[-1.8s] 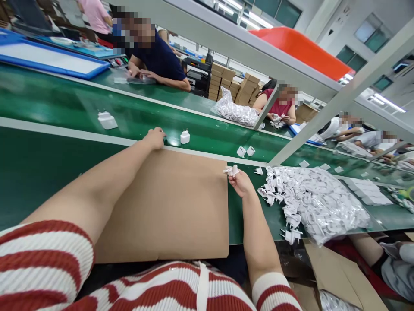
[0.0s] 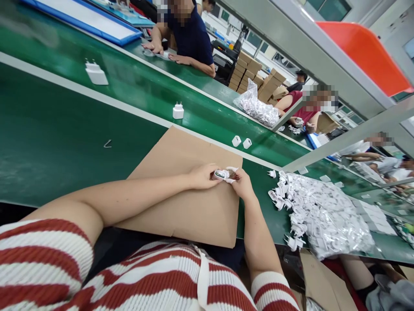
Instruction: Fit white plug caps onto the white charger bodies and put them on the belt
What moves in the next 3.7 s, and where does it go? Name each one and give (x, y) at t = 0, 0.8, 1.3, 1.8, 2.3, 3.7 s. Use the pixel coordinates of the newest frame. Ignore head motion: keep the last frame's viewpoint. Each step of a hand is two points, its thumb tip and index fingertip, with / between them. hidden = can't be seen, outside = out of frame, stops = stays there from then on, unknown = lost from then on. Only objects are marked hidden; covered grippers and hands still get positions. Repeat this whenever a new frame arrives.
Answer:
white charger body: (219, 175) (216, 173) (216, 175) (218, 157) (194, 117) (170, 107)
white plug cap: (227, 175) (220, 172) (220, 173) (220, 155) (195, 113) (169, 101)
white charger body: (237, 141) (237, 141) (237, 141) (237, 141) (237, 141) (221, 173)
white plug cap: hidden hidden hidden hidden (264, 176) (232, 171)
left hand: (220, 181)/(221, 177) (223, 182)/(218, 178) (222, 182)/(217, 179) (217, 159)/(215, 155) (192, 122)/(186, 110) (222, 178)/(221, 174)
right hand: (227, 181)/(227, 171) (223, 172)/(221, 169) (226, 177)/(220, 172) (256, 167)/(261, 162) (263, 179)/(266, 173) (230, 168)/(231, 164)

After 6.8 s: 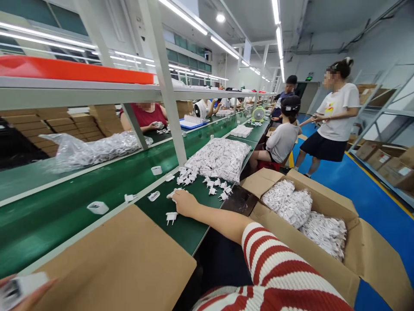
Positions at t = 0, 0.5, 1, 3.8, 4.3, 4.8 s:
white charger body: (98, 207) (98, 207) (98, 207) (96, 289) (93, 280) (83, 289)
white plug cap: (172, 194) (168, 215) (125, 222) (120, 230) (136, 231) (130, 250)
right hand: (177, 202)/(169, 201) (172, 218)/(163, 214) (117, 223)/(116, 219) (108, 235)/(111, 230) (97, 255)/(99, 248) (108, 265)/(91, 279)

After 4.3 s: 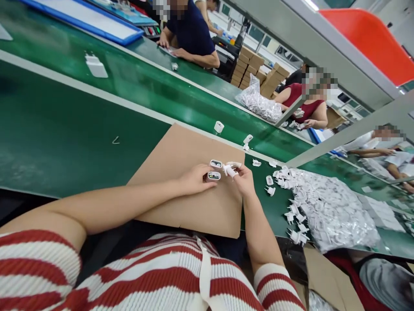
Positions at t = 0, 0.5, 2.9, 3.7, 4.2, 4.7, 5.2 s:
white charger body: (214, 176) (207, 173) (115, 69) stops
white plug cap: (230, 171) (216, 174) (111, 61) stops
white charger body: (219, 127) (219, 127) (201, 133) (222, 184) (221, 185) (210, 143) (194, 109)
white plug cap: hidden hidden (282, 172) (224, 185) (222, 184) (215, 135) (197, 98)
left hand: (216, 184)/(218, 173) (216, 181)/(214, 178) (209, 140)/(206, 135) (224, 191)/(225, 185) (223, 190)/(227, 181) (206, 147)/(207, 139) (191, 116)/(189, 109)
right hand: (226, 169)/(226, 165) (219, 176)/(211, 172) (253, 164)/(253, 160) (226, 182)/(225, 180) (224, 185)/(222, 183) (243, 153)/(245, 146) (245, 152)/(243, 148)

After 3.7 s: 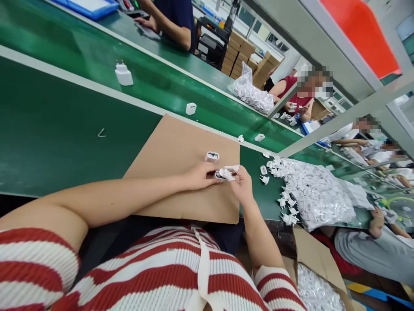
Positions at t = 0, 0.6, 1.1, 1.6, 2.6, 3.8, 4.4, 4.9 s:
white charger body: (220, 175) (220, 176) (220, 129) (191, 93) (133, 75) stops
white plug cap: (227, 174) (224, 173) (225, 122) (193, 86) (131, 67) stops
white charger body: (191, 109) (191, 109) (191, 109) (191, 109) (240, 123) (219, 165) (217, 162) (215, 162)
white plug cap: hidden hidden (243, 142) (241, 143) (233, 137) (238, 158) (233, 163) (226, 163)
left hand: (223, 181)/(223, 175) (221, 180)/(225, 171) (203, 139)/(204, 131) (184, 106)/(181, 98) (229, 135)/(224, 130) (217, 169)/(219, 164) (217, 169)/(217, 164) (218, 168)/(214, 165)
right hand: (225, 173)/(223, 171) (223, 176)/(220, 174) (240, 144)/(240, 137) (241, 143)/(239, 140) (227, 145)/(228, 135) (235, 158)/(235, 156) (231, 161)/(230, 158) (224, 161)/(224, 158)

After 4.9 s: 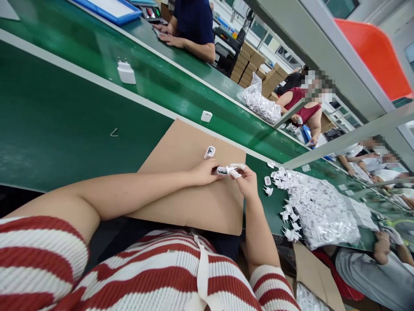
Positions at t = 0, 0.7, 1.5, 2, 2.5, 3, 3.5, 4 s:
white charger body: (222, 171) (219, 170) (234, 175) (217, 115) (92, 44) stops
white plug cap: (233, 173) (221, 169) (240, 173) (221, 113) (87, 30) stops
white charger body: (206, 116) (206, 116) (206, 116) (206, 116) (227, 132) (292, 184) (222, 184) (215, 180)
white plug cap: hidden hidden hidden (270, 179) (275, 176) (265, 177) (237, 185) (221, 178)
left hand: (223, 176)/(219, 173) (223, 176)/(220, 173) (223, 173)/(225, 167) (207, 119)/(203, 115) unknown
right hand: (231, 170)/(231, 167) (231, 172)/(223, 166) (247, 173)/(259, 164) (258, 181)/(258, 173) (256, 171)/(258, 168) (247, 172)/(250, 168) (234, 180)/(232, 175) (229, 182)/(221, 179)

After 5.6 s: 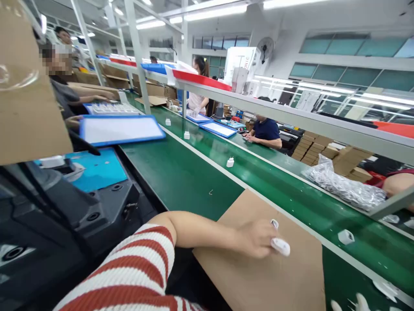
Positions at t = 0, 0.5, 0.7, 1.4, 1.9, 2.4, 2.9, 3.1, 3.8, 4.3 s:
white charger body: (274, 225) (274, 225) (274, 225) (271, 228) (279, 244) (277, 245) (277, 245) (278, 244) (277, 247) (279, 248)
white charger body: (280, 247) (260, 177) (257, 178) (247, 175) stops
white plug cap: (281, 244) (261, 175) (258, 175) (248, 172) stops
white plug cap: hidden hidden hidden (334, 296) (301, 250) (290, 248) (282, 246) (285, 245) (281, 246) (281, 246)
left hand: (276, 253)/(283, 247) (260, 182)/(259, 180) (258, 184)/(257, 177) (265, 236)/(281, 223) (281, 256)/(278, 245) (282, 256)/(277, 247) (281, 255)/(273, 249) (282, 255)/(272, 249) (279, 255)/(272, 250) (275, 250)/(275, 242)

